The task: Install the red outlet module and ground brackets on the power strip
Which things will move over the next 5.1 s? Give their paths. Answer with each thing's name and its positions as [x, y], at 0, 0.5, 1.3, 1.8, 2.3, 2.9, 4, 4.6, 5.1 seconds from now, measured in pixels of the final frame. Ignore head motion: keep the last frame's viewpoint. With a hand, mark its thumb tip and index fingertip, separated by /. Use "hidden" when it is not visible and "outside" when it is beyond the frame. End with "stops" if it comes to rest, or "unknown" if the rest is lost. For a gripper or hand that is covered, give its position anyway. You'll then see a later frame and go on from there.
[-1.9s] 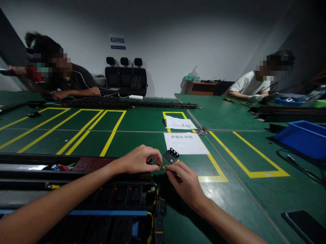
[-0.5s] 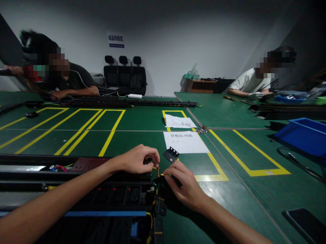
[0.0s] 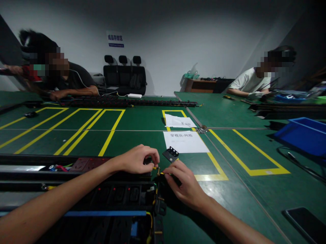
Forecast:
yellow ground wire: [161, 174] [163, 169] [163, 168] [163, 167] [163, 168] [162, 172] [165, 166] [170, 168] [173, 172]
left hand: [151, 166]/[157, 166] [156, 169]/[157, 167] [159, 172]/[157, 167] [159, 171]/[156, 167] [159, 172]/[160, 166] [162, 165]/[161, 164] [162, 168]/[162, 166] [162, 163]/[161, 161] [162, 171]/[162, 163]
right hand: [168, 175]/[163, 176] [169, 170]/[164, 171] [168, 169]/[164, 170] [169, 169]/[165, 170] [167, 170]/[164, 172] [166, 172]/[166, 180] [168, 166]/[168, 176] [170, 168]/[167, 172] [169, 171]/[164, 171]

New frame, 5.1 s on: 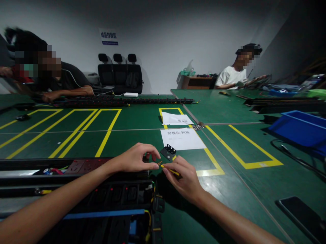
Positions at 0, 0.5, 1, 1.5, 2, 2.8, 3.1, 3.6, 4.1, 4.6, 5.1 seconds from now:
yellow ground wire: [170, 170] [169, 170] [161, 173] [167, 172] [166, 170] [161, 168] [165, 172] stops
left hand: [159, 169]/[159, 162] [159, 175]/[156, 162] [158, 156]/[153, 163] [158, 162]/[155, 163] [155, 167]/[155, 166] [156, 169]/[153, 166] stops
right hand: [166, 168]/[162, 169] [167, 170]/[163, 171] [165, 174]/[160, 175] [165, 171]/[162, 173] [163, 169]/[163, 173] [165, 167]/[168, 174] [178, 156]/[172, 153] [176, 162]/[170, 150] [173, 164]/[170, 147] [173, 165]/[168, 153] [172, 165]/[164, 152]

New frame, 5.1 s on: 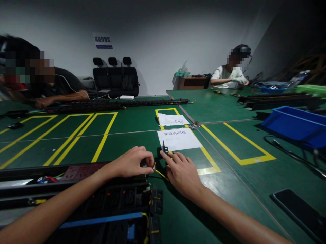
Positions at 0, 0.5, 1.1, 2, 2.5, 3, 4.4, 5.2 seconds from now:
black end bracket: [165, 149] [160, 158] [158, 164] [155, 168] [155, 170] [155, 171] stops
left hand: [153, 172]/[150, 169] [153, 172]/[150, 169] [153, 172]/[151, 169] [153, 174]/[152, 167] [152, 175]/[150, 169] [154, 177]/[151, 170] [153, 165]/[150, 167] [153, 152]/[149, 165]
right hand: [169, 166]/[161, 153] [166, 170]/[160, 162] [164, 173]/[154, 172] [165, 178]/[155, 177] [164, 181]/[161, 185] [164, 182]/[163, 186] [165, 167]/[162, 164] [165, 167]/[162, 164]

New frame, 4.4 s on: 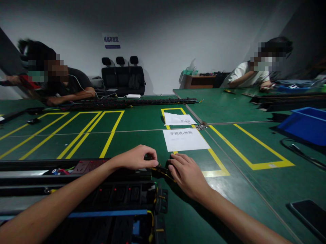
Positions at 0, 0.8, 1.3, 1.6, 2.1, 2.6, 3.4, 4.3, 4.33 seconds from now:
left hand: [158, 164]/[156, 165] [159, 151]/[155, 163] [158, 151]/[155, 163] [155, 157]/[148, 168] [157, 164]/[153, 176] [157, 163]/[152, 175] [148, 136]/[144, 153] [144, 132]/[141, 146] [144, 132]/[142, 146]

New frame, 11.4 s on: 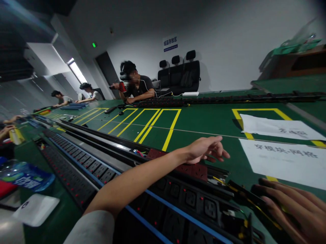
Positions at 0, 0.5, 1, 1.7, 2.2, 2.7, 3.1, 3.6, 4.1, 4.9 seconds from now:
left hand: [220, 137]/[218, 154] [231, 146]/[221, 159] [228, 144]/[220, 156] [231, 142]/[219, 155] [230, 141]/[219, 154] [229, 143]/[220, 156] [229, 145]/[221, 157] [231, 142]/[221, 155] stops

